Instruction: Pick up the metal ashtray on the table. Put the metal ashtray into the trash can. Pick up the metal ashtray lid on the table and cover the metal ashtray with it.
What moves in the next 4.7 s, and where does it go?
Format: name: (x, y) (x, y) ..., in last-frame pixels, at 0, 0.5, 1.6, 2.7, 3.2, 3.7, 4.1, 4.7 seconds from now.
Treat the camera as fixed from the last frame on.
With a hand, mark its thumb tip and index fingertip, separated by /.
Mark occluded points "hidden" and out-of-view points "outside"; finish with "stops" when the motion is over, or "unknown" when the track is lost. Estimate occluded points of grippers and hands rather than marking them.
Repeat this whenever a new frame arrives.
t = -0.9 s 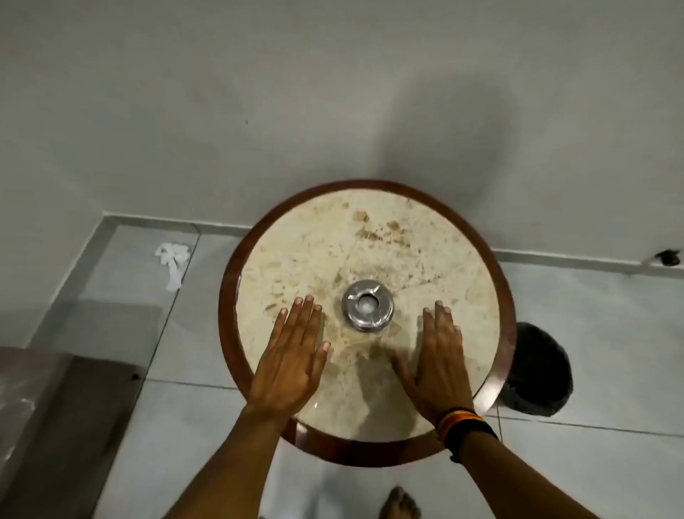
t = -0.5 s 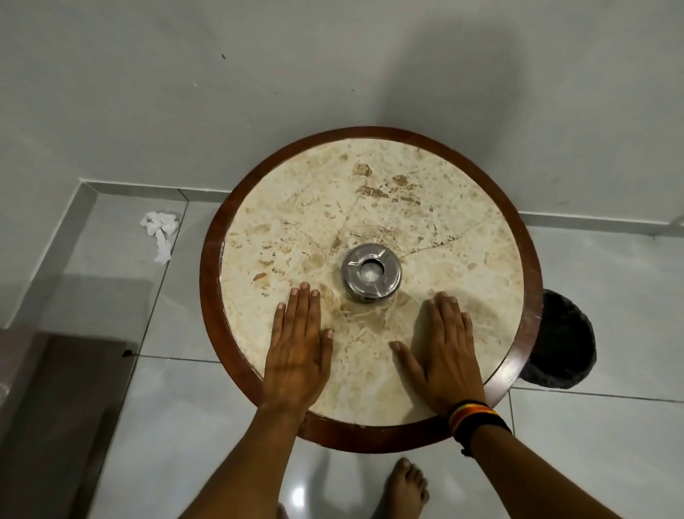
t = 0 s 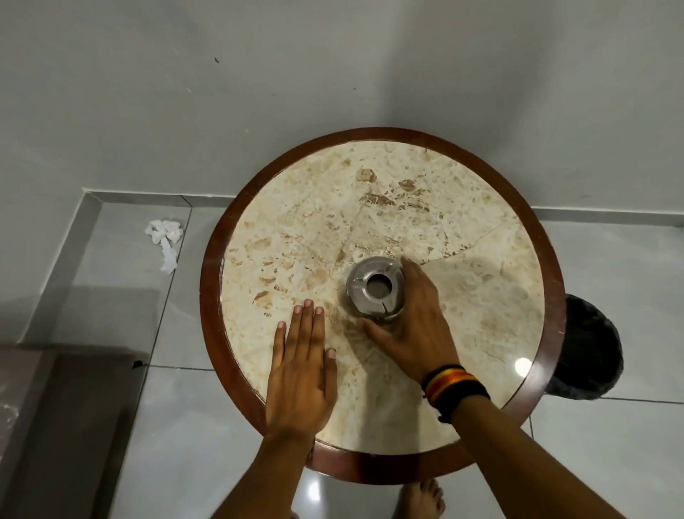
metal ashtray lid with center hole: (376, 286) (377, 278) (396, 210) (396, 210) (396, 210) (396, 210) (396, 210) (387, 212)
metal ashtray bowl: hidden hidden (379, 290) (603, 348) (580, 359) (562, 250) (381, 294) (382, 295)
right hand: (359, 317)/(405, 259) (357, 306)/(393, 238) (383, 340)/(379, 325) (614, 366)/(612, 367) (594, 379)/(588, 378) (577, 293)/(572, 288) (406, 343)/(400, 321) (369, 226)/(402, 182)

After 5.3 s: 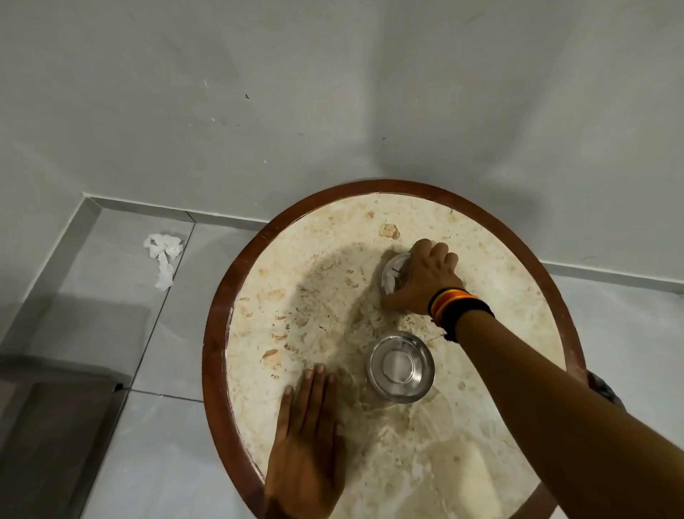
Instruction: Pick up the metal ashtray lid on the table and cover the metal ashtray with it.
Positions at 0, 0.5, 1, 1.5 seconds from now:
metal ashtray lid with center hole: (400, 277) (390, 360) (385, 365) (394, 370)
right hand: (382, 302)/(416, 254) (377, 401)/(398, 321) (372, 399)/(393, 323) (406, 326)/(444, 282)

